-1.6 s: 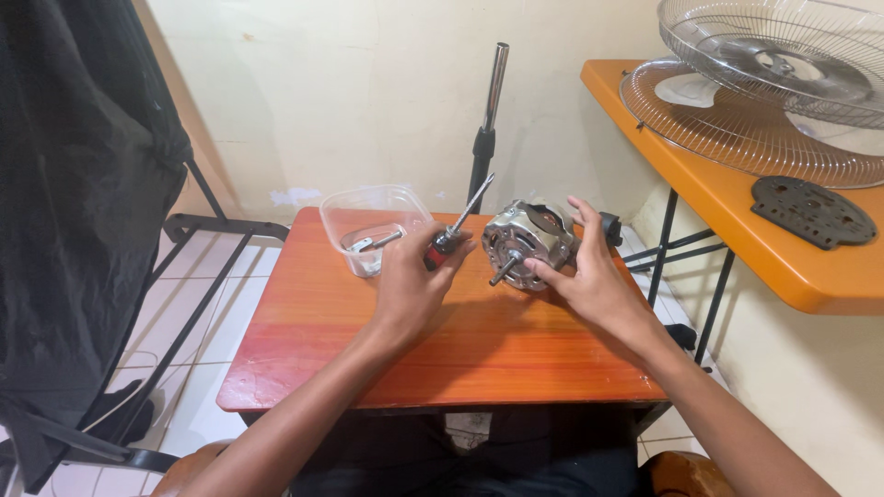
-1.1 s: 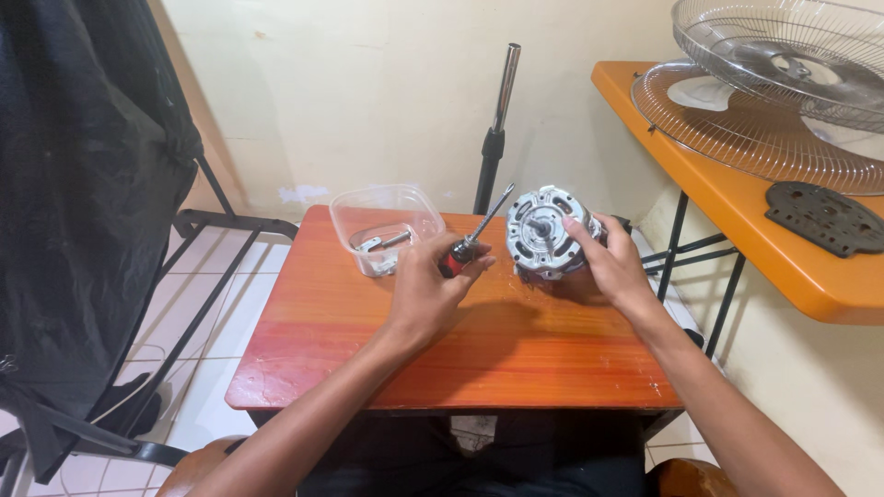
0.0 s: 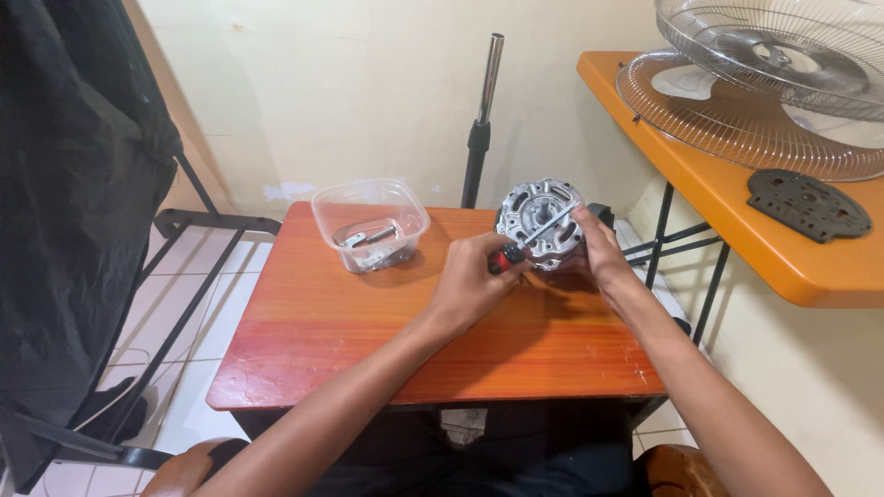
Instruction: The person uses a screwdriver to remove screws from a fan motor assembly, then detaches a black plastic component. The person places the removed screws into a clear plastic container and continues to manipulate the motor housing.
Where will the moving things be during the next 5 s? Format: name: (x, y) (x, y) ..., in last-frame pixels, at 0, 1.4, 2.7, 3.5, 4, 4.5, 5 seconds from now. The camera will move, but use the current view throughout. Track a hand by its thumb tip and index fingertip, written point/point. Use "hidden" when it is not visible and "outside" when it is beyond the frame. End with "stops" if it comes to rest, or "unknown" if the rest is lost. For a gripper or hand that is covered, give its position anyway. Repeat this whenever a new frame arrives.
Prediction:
red and black screwdriver: (524, 244) (543, 281) (490, 272) (508, 257) (515, 256) (516, 256) hidden
left hand: (526, 266)/(519, 251) (527, 286)/(544, 262) (481, 289)/(479, 266) (503, 270)/(500, 253) (507, 272)/(495, 260) (505, 266)/(491, 261) (513, 273)/(516, 271)
right hand: (580, 204)/(557, 213) (578, 216)/(559, 226) (568, 231)/(557, 273) stops

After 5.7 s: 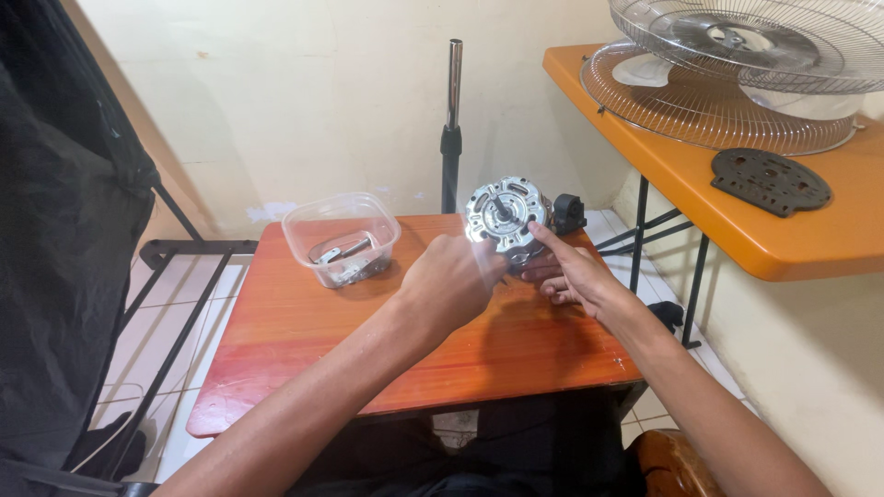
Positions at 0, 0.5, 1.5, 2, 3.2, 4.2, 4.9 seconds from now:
red and black screwdriver: hidden hidden hidden hidden (515, 220) (519, 208) (484, 219)
left hand: (485, 274)/(484, 275) (482, 272)/(479, 275) (517, 193)/(482, 190) (526, 195)/(508, 171) (519, 215)/(541, 166) (516, 208)/(538, 178) (488, 240)/(483, 214)
right hand: (536, 226)/(528, 270) (537, 226)/(527, 271) (534, 225)/(524, 271) (537, 226)/(524, 271) (514, 251)/(511, 226) (521, 232)/(514, 207) (504, 264)/(505, 221)

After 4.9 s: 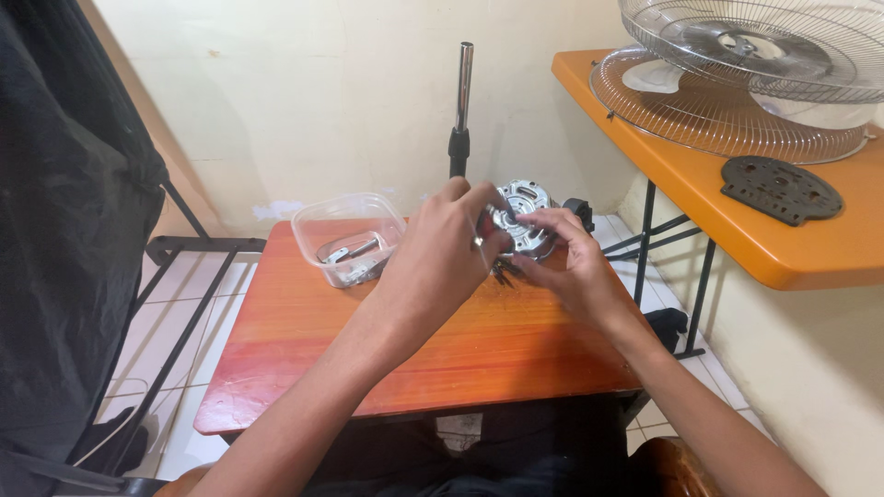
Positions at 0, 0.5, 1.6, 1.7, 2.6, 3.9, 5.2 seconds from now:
red and black screwdriver: (495, 221) (476, 294) (399, 296) (398, 296) (376, 313) stops
metal fan motor: (518, 225) (515, 229) (514, 230) (509, 232) (502, 248) (495, 251) (494, 254)
left hand: (497, 241)/(493, 216) (491, 301)/(483, 272) (432, 306)/(431, 287) (431, 306)/(431, 285) (418, 294)/(402, 292) (460, 319)/(453, 241) (476, 263)/(464, 221)
right hand: (511, 266)/(513, 223) (510, 281)/(545, 207) (519, 249)/(543, 227) (512, 264)/(544, 231) (512, 288)/(528, 219) (491, 272)/(506, 194) (510, 267)/(506, 207)

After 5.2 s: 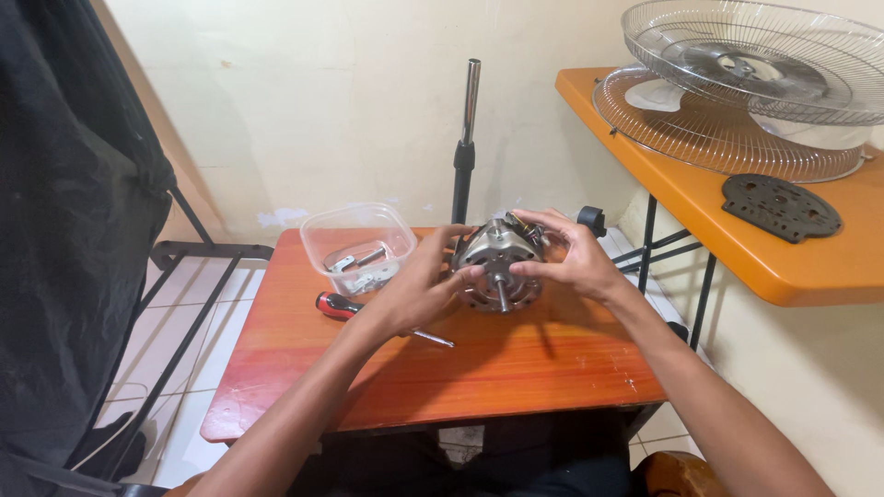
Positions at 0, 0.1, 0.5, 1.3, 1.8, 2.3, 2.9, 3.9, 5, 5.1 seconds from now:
black plastic fan neck joint: (591, 221) (591, 221) (591, 221) (591, 221) (591, 221) (591, 221) (591, 221) (580, 213) (523, 140) (516, 151)
left hand: (483, 271)/(470, 230) (485, 272)/(459, 230) (480, 240)/(477, 224) (455, 247)/(453, 239) (449, 291)/(448, 275) (448, 294)/(445, 286) (508, 264)/(500, 229) (510, 217)/(504, 219) (501, 176)/(487, 119) (506, 174)/(495, 126)
right hand: (515, 276)/(512, 216) (517, 273)/(516, 209) (510, 266)/(507, 193) (520, 278)/(535, 225) (499, 295)/(530, 220) (516, 303)/(514, 225) (569, 226)/(535, 216) (567, 238)/(570, 225) (524, 198)/(523, 185) (517, 211)/(517, 198)

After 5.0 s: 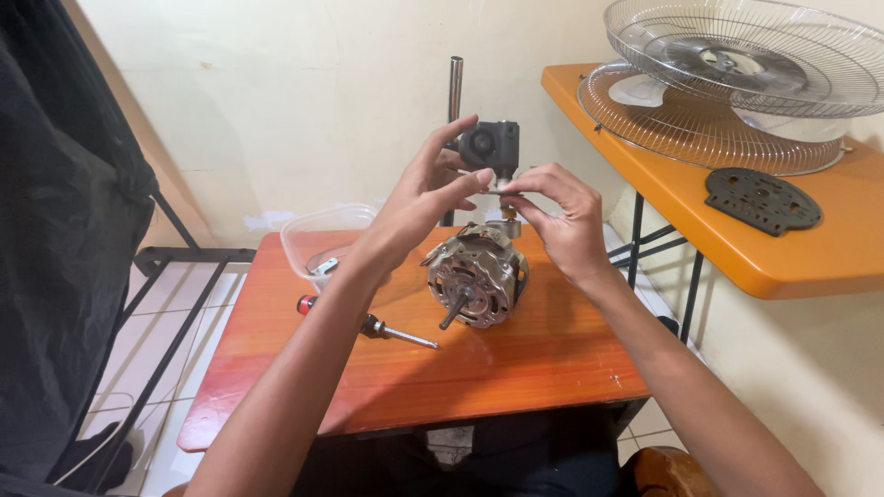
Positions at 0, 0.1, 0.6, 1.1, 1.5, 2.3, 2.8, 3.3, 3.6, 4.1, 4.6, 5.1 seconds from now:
metal fan motor: (477, 275) (477, 275) (477, 275) (479, 278) (480, 278) (484, 274) (497, 283) (504, 299) (498, 295) (489, 282) stops
black plastic fan neck joint: (489, 146) (483, 157) (466, 208) (462, 208) (466, 205) (475, 217) (520, 244) (537, 266) (532, 265) (512, 244) (490, 229) (481, 228)
left hand: (483, 179)/(469, 121) (488, 177)/(478, 129) (475, 239)/(459, 191) (465, 235)/(454, 200) (434, 225)/(433, 200) (347, 264)/(366, 265) (349, 276)/(346, 284) (371, 248)/(375, 245) (381, 262)/(387, 261) (378, 232)/(374, 227) (445, 260)/(460, 252) (457, 267)/(429, 251)
right hand: (509, 201)/(507, 187) (502, 213)/(501, 200) (512, 240)/(494, 215) (481, 274)/(488, 236) (474, 286)/(476, 247) (499, 296)/(496, 265) (512, 312)/(518, 270) (521, 327)/(532, 283) (513, 321)/(530, 281) (502, 315)/(520, 274) (491, 314)/(502, 282) (485, 315)/(497, 278)

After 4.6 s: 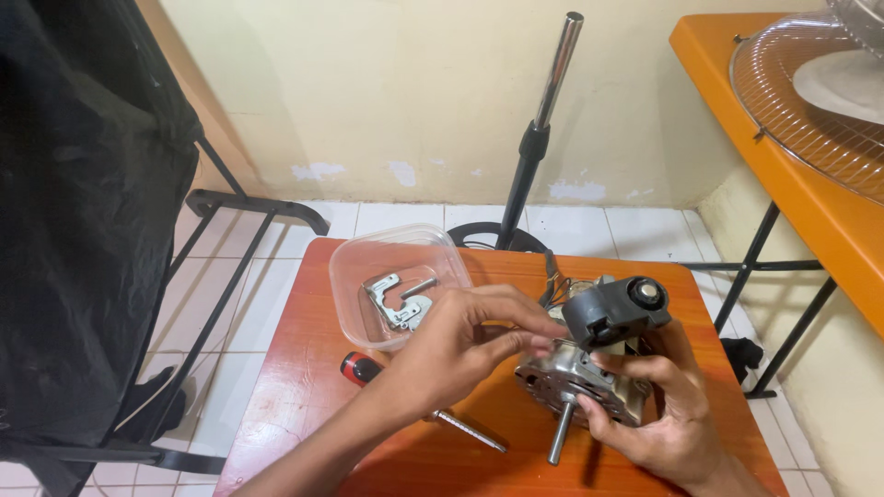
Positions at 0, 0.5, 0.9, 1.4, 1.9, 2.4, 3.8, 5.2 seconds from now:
red and black screwdriver: (418, 402) (418, 402) (418, 402) (418, 402) (418, 402) (418, 402) (488, 333) (609, 314)
metal fan motor: (584, 366) (591, 372) (599, 377) (602, 380) (594, 380) (595, 400) (612, 438) (604, 425)
black plastic fan neck joint: (615, 311) (598, 309) (593, 307) (593, 308) (593, 300) (599, 297) (624, 295) (642, 292)
left hand: (539, 342)/(562, 334) (555, 356)/(521, 336) (550, 396)/(546, 378) (559, 409)/(558, 390) (547, 380)/(543, 371) (520, 400)/(527, 372) (476, 370)/(562, 350) (608, 356)/(594, 362)
right hand: (585, 400)/(610, 368) (576, 403)/(604, 363) (575, 405)/(602, 366) (575, 407)/(603, 363) (571, 397)/(606, 360) (581, 403)/(585, 356) (585, 395)/(606, 352) (604, 356)/(595, 333)

